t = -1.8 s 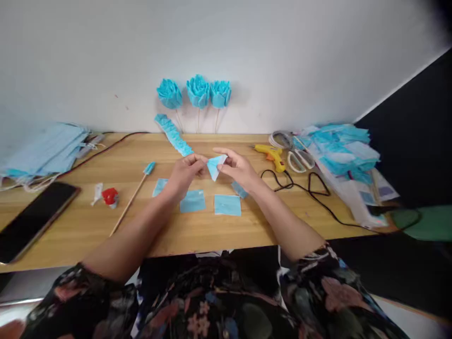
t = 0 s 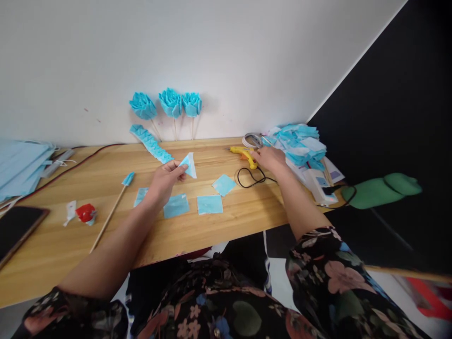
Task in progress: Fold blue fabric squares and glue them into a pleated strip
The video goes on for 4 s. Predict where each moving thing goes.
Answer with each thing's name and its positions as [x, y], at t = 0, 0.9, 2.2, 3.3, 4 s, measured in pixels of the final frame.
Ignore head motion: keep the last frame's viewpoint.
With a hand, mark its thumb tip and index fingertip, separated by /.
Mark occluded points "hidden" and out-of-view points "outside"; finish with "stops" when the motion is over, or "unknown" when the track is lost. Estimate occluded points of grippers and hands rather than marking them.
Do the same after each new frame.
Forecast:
yellow hot glue gun: [244, 153] [252, 124] [222, 157] [221, 159] [220, 160]
right hand: [251, 151]/[257, 158] [240, 135]/[231, 132] [217, 165]/[220, 171] [216, 167]/[216, 170] [215, 168]/[212, 168]

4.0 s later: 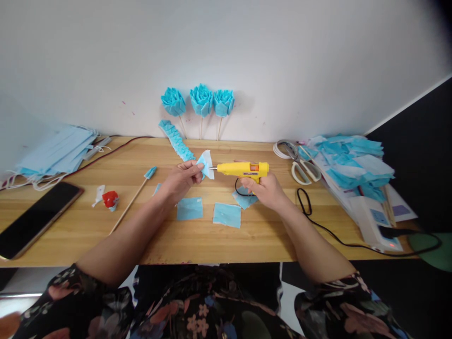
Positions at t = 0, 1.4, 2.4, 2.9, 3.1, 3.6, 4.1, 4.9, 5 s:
folded blue and white fabric triangle: [206, 165] [197, 158] [261, 216] [232, 206] [232, 183] [206, 170] [193, 161] [183, 157] [185, 157]
yellow hot glue gun: [246, 170] [245, 184] [286, 146] [317, 154] [272, 170] [265, 173] [265, 175] [267, 172] [265, 168]
blue fabric square with white back: [227, 215] [227, 215] [249, 221] [218, 215] [228, 207] [203, 192] [209, 193] [219, 206] [219, 206]
left hand: [205, 163]/[198, 173] [197, 156]/[189, 169] [266, 221]/[256, 220] [236, 207]/[228, 208] [230, 183]/[224, 186] [205, 171]/[201, 176] [191, 161]/[187, 167] [182, 157]/[178, 163] [183, 158]/[178, 165]
right hand: [238, 178]/[234, 176] [236, 196]/[232, 168] [293, 138]/[277, 148] [320, 150]/[313, 158] [275, 166]/[272, 171] [267, 184]/[267, 169] [221, 194]/[213, 176] [273, 190]/[282, 170] [268, 184]/[278, 165]

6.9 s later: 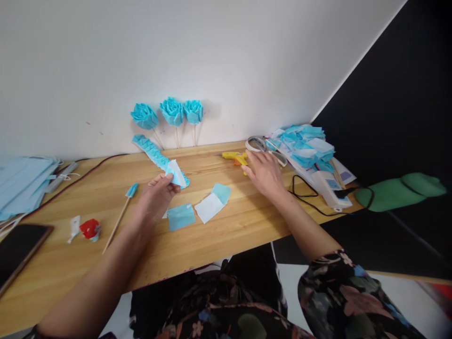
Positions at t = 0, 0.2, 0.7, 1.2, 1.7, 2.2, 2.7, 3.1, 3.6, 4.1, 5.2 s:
folded blue and white fabric triangle: [175, 174] [179, 175] [185, 182] [189, 185] [190, 187] [191, 187] [186, 180] [189, 180] [190, 181] [186, 181] [179, 174]
left hand: [175, 174]/[174, 180] [177, 176]/[175, 182] [186, 181]/[182, 187] [193, 186]/[187, 192] [192, 188]/[185, 192] [192, 187]/[186, 192] [188, 182]/[183, 189] [187, 181]/[184, 187] [188, 183]/[184, 187] [189, 185]/[185, 189] [179, 177]/[177, 185]
right hand: [243, 167]/[244, 153] [222, 161]/[218, 150] [191, 168]/[180, 164] [187, 184]/[179, 166] [194, 170]/[186, 158] [197, 166]/[190, 154] [187, 184]/[180, 165] [189, 185]/[181, 166] [189, 185]/[181, 165] [187, 187]/[180, 165] [186, 183]/[188, 155]

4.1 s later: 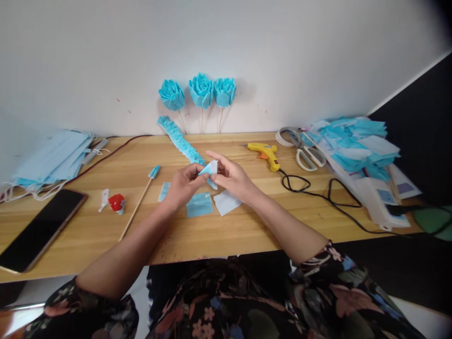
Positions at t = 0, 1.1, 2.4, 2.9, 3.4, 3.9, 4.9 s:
folded blue and white fabric triangle: [210, 170] [203, 162] [200, 161] [203, 164] [201, 162] [198, 161] [203, 163]
left hand: [213, 175]/[208, 178] [204, 166]/[200, 173] [200, 164]/[196, 173] [202, 166]/[197, 176] [199, 163]/[195, 171] [195, 160]/[190, 170] [202, 165]/[195, 175]
right hand: [211, 176]/[205, 152] [211, 173]/[214, 142] [215, 173]/[217, 176] [323, 109]/[298, 128] [216, 178]/[208, 161] [330, 159]/[331, 159] [286, 272]/[278, 272]

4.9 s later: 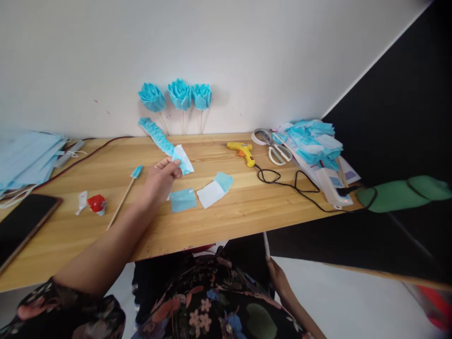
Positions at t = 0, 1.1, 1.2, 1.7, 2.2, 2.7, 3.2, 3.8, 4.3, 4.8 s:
folded blue and white fabric triangle: [182, 159] [194, 175] [194, 170] [191, 165] [194, 165] [194, 167] [186, 163] stops
left hand: [181, 161]/[175, 170] [195, 174]/[191, 177] [195, 173]/[189, 176] [193, 167]/[188, 172] [194, 167]/[190, 169] [187, 163]/[187, 168] [184, 162]/[182, 169] stops
right hand: [264, 255]/[258, 257] [195, 159]/[189, 146] [199, 155]/[195, 143] [191, 169]/[186, 147] [194, 169]/[188, 149] [196, 170]/[188, 150] [199, 157]/[194, 143] [199, 167]/[188, 167] [197, 168]/[187, 169] [253, 144]/[257, 150]

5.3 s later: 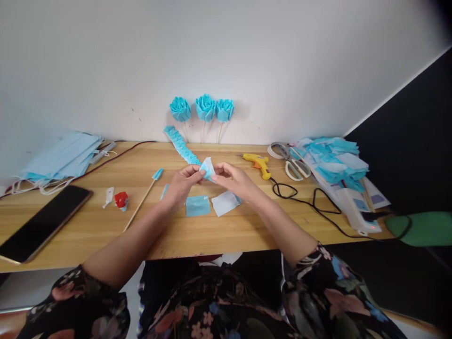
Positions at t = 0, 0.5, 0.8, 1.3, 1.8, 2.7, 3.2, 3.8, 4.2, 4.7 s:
left hand: [206, 171]/[204, 175] [208, 172]/[204, 174] [204, 170]/[203, 174] [203, 172]/[200, 175] [199, 165]/[202, 168] [207, 176]/[205, 177] [209, 176]/[208, 167] [202, 171]/[200, 173] [202, 167]/[198, 175] [201, 165]/[197, 175]
right hand: [211, 177]/[211, 172] [207, 172]/[208, 175] [208, 174]/[209, 178] [207, 179]/[209, 182] [210, 177]/[213, 181] [207, 178]/[212, 182] [212, 174]/[215, 178] [214, 170]/[210, 166] [276, 158]/[272, 158] [261, 165]/[261, 163]

